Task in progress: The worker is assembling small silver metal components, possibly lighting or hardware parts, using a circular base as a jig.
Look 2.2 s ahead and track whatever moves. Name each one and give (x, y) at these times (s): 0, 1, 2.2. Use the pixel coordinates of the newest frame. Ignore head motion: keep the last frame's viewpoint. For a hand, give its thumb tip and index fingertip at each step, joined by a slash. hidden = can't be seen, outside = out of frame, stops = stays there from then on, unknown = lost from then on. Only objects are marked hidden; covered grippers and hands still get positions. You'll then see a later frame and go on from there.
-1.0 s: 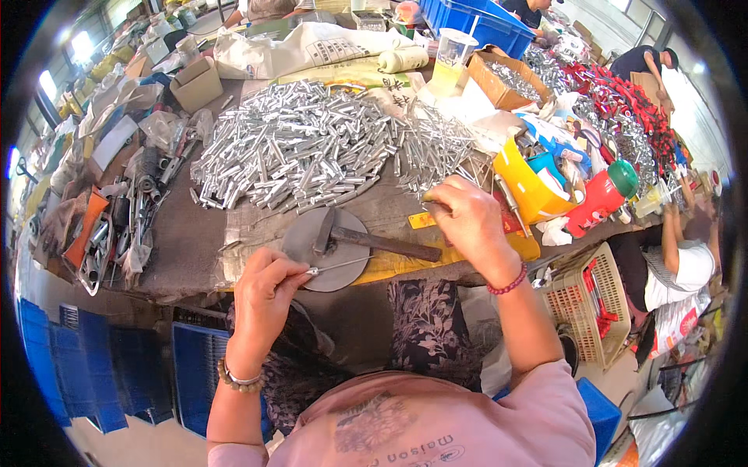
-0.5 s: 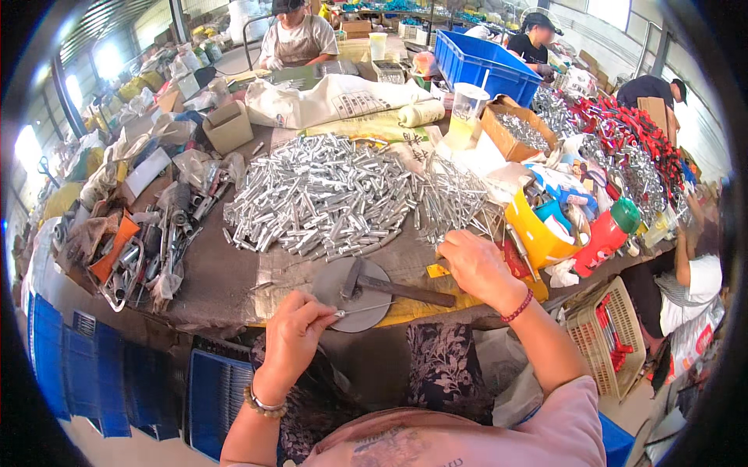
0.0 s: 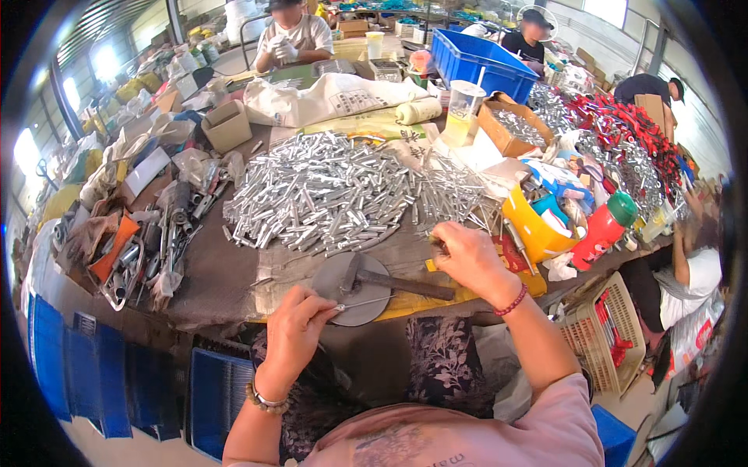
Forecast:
right hand: (437, 252)/(439, 243) (407, 264)/(408, 258) (388, 289)/(378, 267)

